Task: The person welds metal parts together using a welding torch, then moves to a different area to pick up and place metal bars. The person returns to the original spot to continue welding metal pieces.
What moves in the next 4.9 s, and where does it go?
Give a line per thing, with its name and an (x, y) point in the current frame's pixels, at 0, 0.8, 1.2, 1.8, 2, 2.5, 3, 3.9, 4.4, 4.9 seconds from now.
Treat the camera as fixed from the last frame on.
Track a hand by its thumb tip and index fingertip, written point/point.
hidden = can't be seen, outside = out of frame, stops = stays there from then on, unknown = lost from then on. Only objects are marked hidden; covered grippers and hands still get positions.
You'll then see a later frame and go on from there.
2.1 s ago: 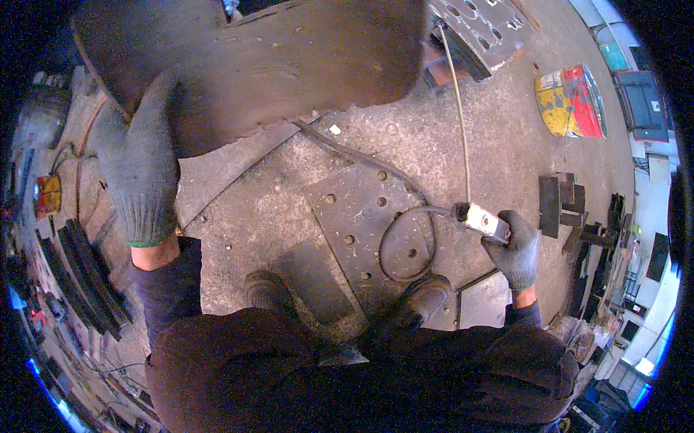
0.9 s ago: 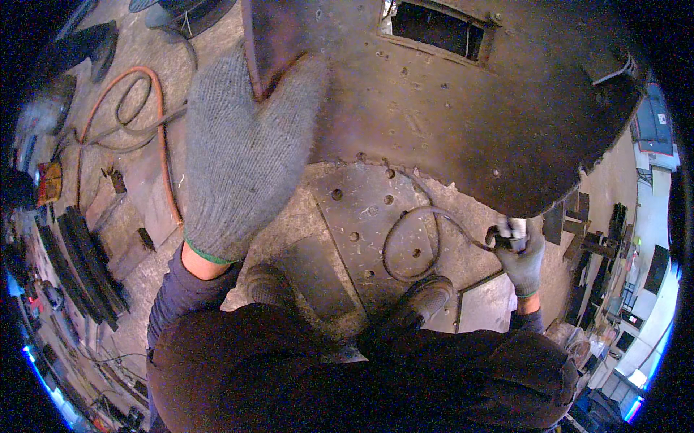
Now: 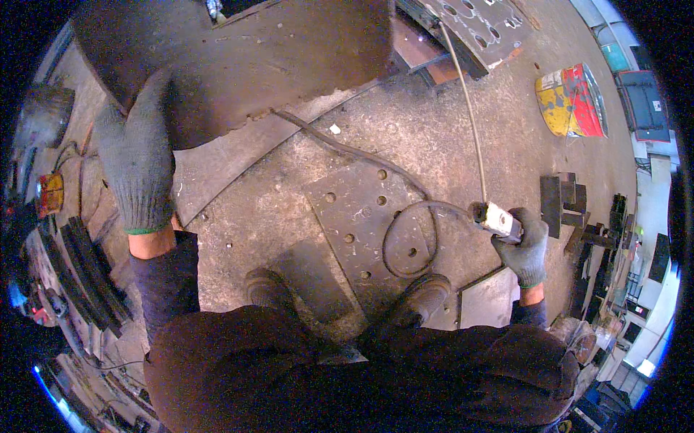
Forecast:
handheld welding shield: (239, 60) (405, 86) (413, 88) (316, 69) (310, 63) (266, 51) (238, 55) (422, 92) (427, 97) (263, 50)
welding electrode holder with rod: (500, 222) (498, 215) (498, 215) (560, 210) (568, 206) (555, 227) (494, 222) (495, 224) (522, 231) (504, 227)
left hand: (158, 73)/(153, 67) (282, 70)/(265, 90) (291, 75)/(279, 74) (224, 71)/(220, 63) (213, 79)/(210, 66) (188, 88)/(185, 82) (163, 102)/(160, 88) (297, 70)/(283, 73) (298, 72)/(283, 81) (159, 57)/(153, 43)
right hand: (496, 233)/(507, 216) (495, 229)/(506, 211) (495, 229)/(507, 212) (536, 223)/(541, 208) (542, 217)/(554, 208) (516, 228)/(541, 212) (477, 239)/(507, 214) (478, 232)/(504, 211) (487, 237)/(505, 218) (482, 251)/(500, 218)

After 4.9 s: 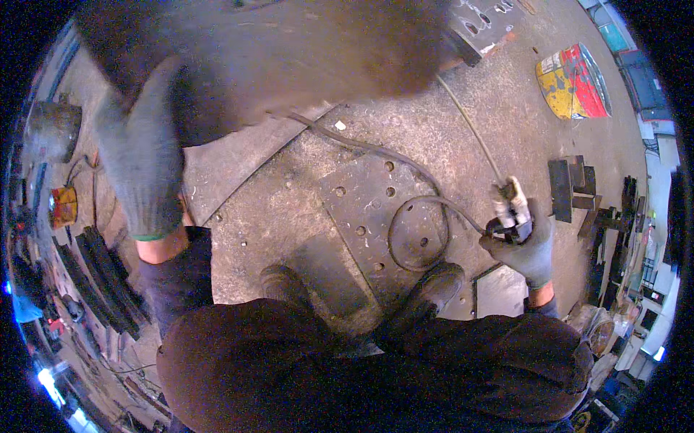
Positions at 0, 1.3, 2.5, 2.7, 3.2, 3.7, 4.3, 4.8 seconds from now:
handheld welding shield: (266, 54) (329, 90) (244, 72) (272, 66) (391, 82) (417, 92) (389, 83) (218, 132)
welding electrode holder with rod: (512, 211) hidden (509, 204) (510, 198) (518, 202) (523, 213) (527, 202) (521, 169)
left hand: (171, 65)/(165, 54) (213, 113)/(213, 108) (164, 105)/(159, 96) (179, 92)/(174, 83) (263, 76)/(260, 69) (288, 74)/(281, 76) (253, 84)/(252, 87) (183, 179)/(178, 174)
right hand: (492, 237)/(508, 201) (447, 181)/(456, 141) (496, 220)/(519, 200) (497, 212)/(518, 193) (496, 208)/(517, 187) (499, 209)/(509, 192) (505, 208)/(528, 182) (519, 187)/(530, 178)

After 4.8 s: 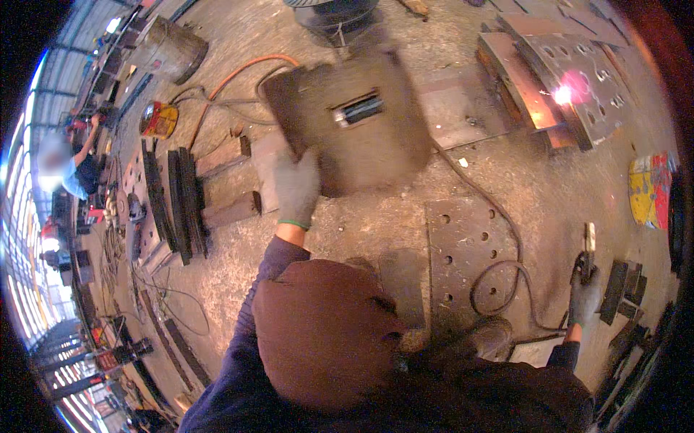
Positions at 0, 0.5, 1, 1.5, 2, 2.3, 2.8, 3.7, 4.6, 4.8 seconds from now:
handheld welding shield: (352, 121) (296, 107) (295, 107) (287, 104) stops
welding electrode holder with rod: (588, 254) (569, 243) (568, 242) (565, 256) stops
left hand: (311, 148)/(304, 142) (268, 139)/(268, 136) (243, 123)/(241, 125) (448, 326)/(454, 290) (377, 409)/(369, 362) outside outside unknown
right hand: (581, 270)/(592, 265) (567, 261)/(579, 249) (565, 261)/(577, 252) (560, 337)/(569, 299) (593, 380)/(606, 348) unknown

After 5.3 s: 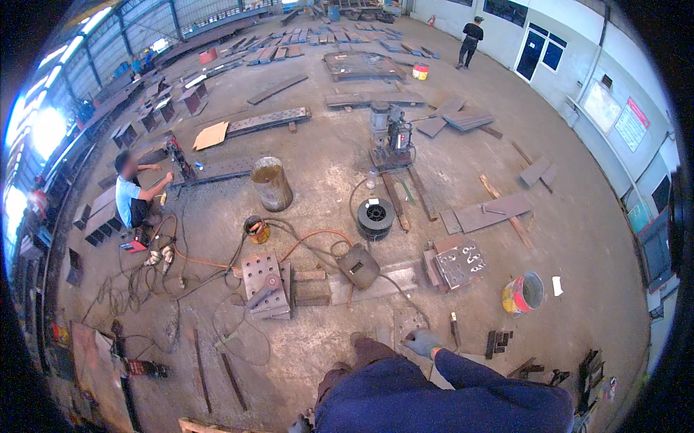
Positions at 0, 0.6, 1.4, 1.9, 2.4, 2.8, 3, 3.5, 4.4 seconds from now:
flat green strip tool: (226, 341) (226, 341) (226, 341) (226, 341) (224, 339) (224, 340) (223, 340) (204, 277) (235, 287)
thin black power cord with plug: (233, 352) (233, 352) (233, 352) (233, 352) (224, 347) (223, 346) (222, 346) (212, 309) (226, 277)
left hand: (303, 410)/(304, 416) (293, 420)/(297, 427) (253, 407)/(255, 411) (247, 367)/(245, 368) (239, 370)/(234, 369) (239, 371)/(232, 371) (242, 371)/(236, 370) (242, 372)/(234, 369) (229, 381)/(221, 379)
right hand: (405, 342)/(409, 339) (341, 356)/(342, 350) (247, 349)/(251, 343) (235, 334)/(233, 327) (235, 332)/(233, 329) (235, 335)/(235, 329) (233, 337)/(233, 331) (203, 273)/(204, 271) (240, 274)/(239, 270)

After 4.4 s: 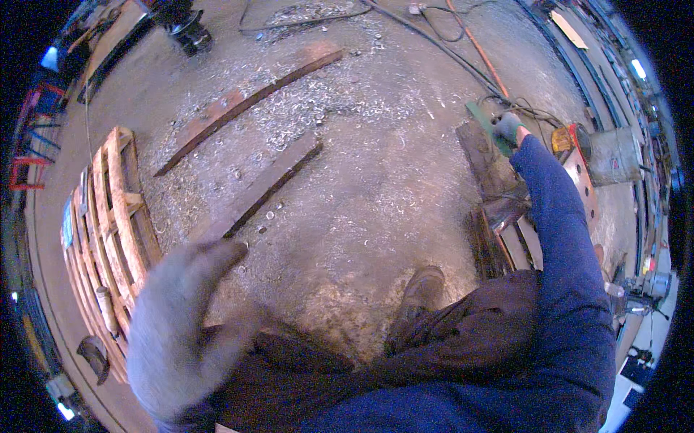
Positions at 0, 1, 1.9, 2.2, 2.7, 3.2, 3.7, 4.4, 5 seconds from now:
short dark metal bar: (264, 186) (306, 207) (327, 245) (332, 241) (325, 243) (241, 267) (100, 298) (119, 253) (131, 250)
long curved rusty metal bar: (244, 103) (253, 105) (247, 110) (252, 101) (244, 132) (259, 112) (294, 258) (295, 133) (288, 184)
left hand: (268, 307)/(246, 254) (256, 265)/(248, 248) (273, 292)/(266, 273) (273, 288)/(269, 270) (275, 292)/(267, 274) (217, 339)/(198, 325) (120, 308)/(113, 318) (120, 247)/(118, 259) (142, 268)/(141, 278)
right hand: (510, 131)/(514, 128) (329, 42)/(335, 33) (334, 67)/(316, 45) (338, 60)/(321, 42) (323, 120)/(309, 93) (301, 112)/(304, 90) (339, 248)/(325, 225) (306, 151)/(296, 125) (320, 196)/(298, 178)

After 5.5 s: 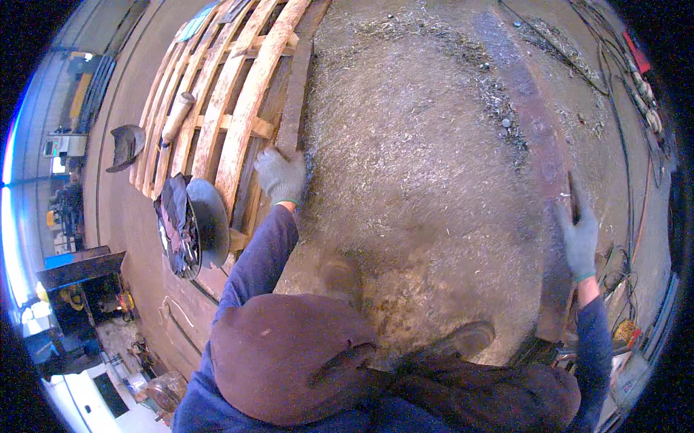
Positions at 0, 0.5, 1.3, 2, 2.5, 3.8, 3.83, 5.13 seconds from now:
short dark metal bar: (295, 108) (378, 57) (468, 47) (329, 98) (346, 109) (475, 89) (481, 96) (462, 167)
long curved rusty metal bar: (548, 162) (548, 152) (604, 193) (499, 174) (561, 99) (466, 175) (466, 171) (446, 252)
left hand: (297, 154)/(276, 153) (373, 91)/(366, 88) (475, 77)/(466, 73) (342, 111)/(328, 117) (354, 128)/(335, 134) (408, 106)/(408, 77) (414, 111)/(414, 82) (388, 163)/(406, 138)
right hand: (557, 202)/(571, 176) (552, 200)/(568, 177) (599, 235)/(616, 222) (511, 210)/(523, 182) (568, 121)/(577, 107) (522, 206)/(527, 169) (522, 205)/(527, 167) (508, 285)/(514, 250)

